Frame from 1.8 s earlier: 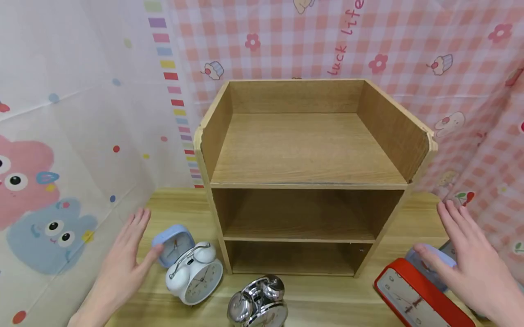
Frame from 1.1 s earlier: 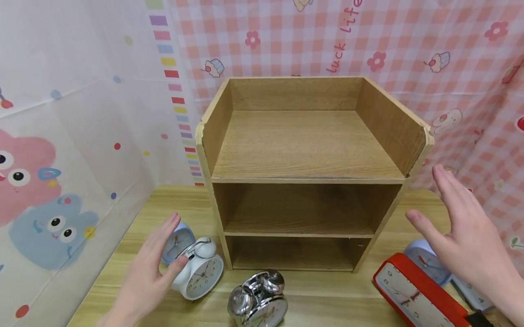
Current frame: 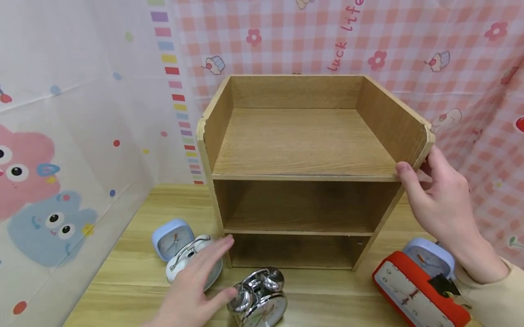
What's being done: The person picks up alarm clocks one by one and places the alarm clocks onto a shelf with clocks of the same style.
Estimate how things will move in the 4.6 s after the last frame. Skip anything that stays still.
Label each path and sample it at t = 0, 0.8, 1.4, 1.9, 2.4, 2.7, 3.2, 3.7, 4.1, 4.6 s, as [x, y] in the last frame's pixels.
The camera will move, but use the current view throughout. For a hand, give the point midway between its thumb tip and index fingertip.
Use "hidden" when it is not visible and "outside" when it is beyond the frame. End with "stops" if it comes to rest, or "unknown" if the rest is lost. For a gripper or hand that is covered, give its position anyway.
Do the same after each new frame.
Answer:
silver twin-bell alarm clock: [259, 301] [259, 301] [257, 299] [258, 299] [262, 297] [266, 294] [266, 283] [265, 257] [256, 218] [248, 157]
left hand: [238, 259] [261, 282] [255, 285] [257, 289] [261, 288] [265, 288] [264, 277] [262, 250] [251, 213] [238, 156]

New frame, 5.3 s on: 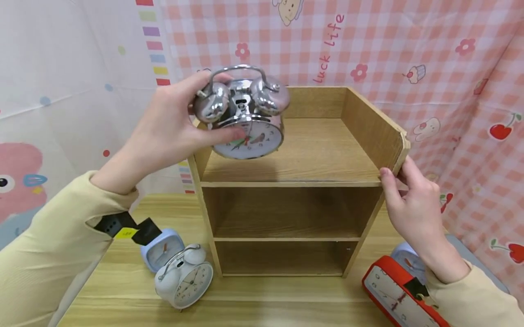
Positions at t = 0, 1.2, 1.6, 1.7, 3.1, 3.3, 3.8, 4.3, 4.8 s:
left hand: [239, 114] [237, 111] [231, 107] [231, 107] [227, 97] [227, 98] [220, 85] [198, 100] [183, 144]

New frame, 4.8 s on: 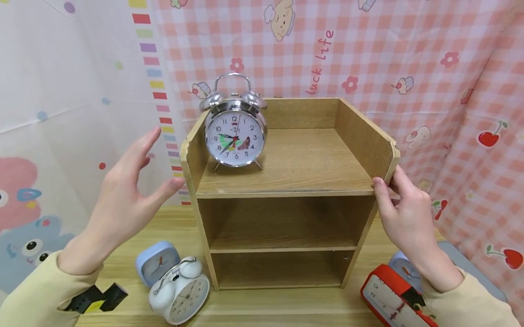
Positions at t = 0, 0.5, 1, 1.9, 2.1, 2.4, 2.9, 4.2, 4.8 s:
left hand: [178, 154] [168, 193] [168, 222] [181, 258] [183, 262] [187, 265] [188, 269] [181, 277] [180, 278]

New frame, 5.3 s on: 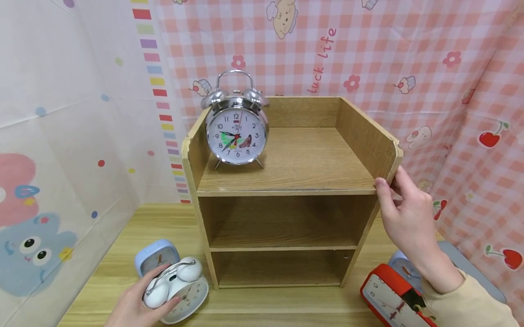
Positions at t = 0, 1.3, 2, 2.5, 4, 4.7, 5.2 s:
white twin-bell alarm clock: [178, 291] [198, 287] [234, 270] [248, 250] [318, 146] [338, 139] [339, 138]
left hand: [179, 275] [201, 277] [232, 262] [246, 243] [312, 140] [334, 129] [335, 127]

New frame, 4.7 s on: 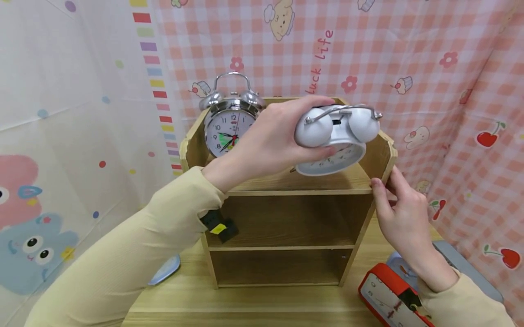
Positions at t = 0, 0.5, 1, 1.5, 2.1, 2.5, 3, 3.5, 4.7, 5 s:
white twin-bell alarm clock: [333, 139] [334, 139] [332, 138] [328, 136] [325, 132] stops
left hand: [329, 129] [330, 128] [328, 126] [322, 116] [319, 109] [321, 107] [322, 105] [323, 100] [240, 126] [201, 139]
right hand: [367, 176] [366, 175] [366, 174] [366, 172] [367, 172] [367, 175] [367, 174] [367, 174] [387, 179] [394, 198]

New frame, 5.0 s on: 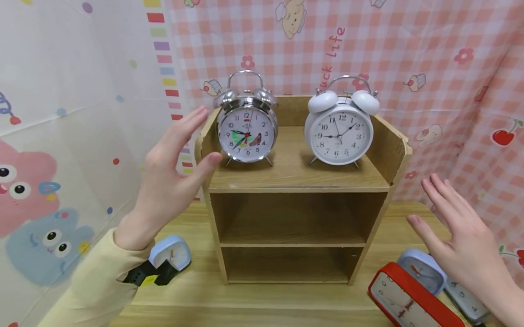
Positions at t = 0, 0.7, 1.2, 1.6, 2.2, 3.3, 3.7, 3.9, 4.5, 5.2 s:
red rectangular alarm clock: [412, 302] [412, 302] [412, 302] [412, 302] [412, 302] [401, 295] [400, 296] [396, 295] [374, 287] [330, 253]
left hand: [216, 136] [204, 141] stops
right hand: [407, 197] [405, 235] [400, 256] [400, 272] [399, 282] [400, 285] [398, 285] [394, 285] [370, 281] [335, 252]

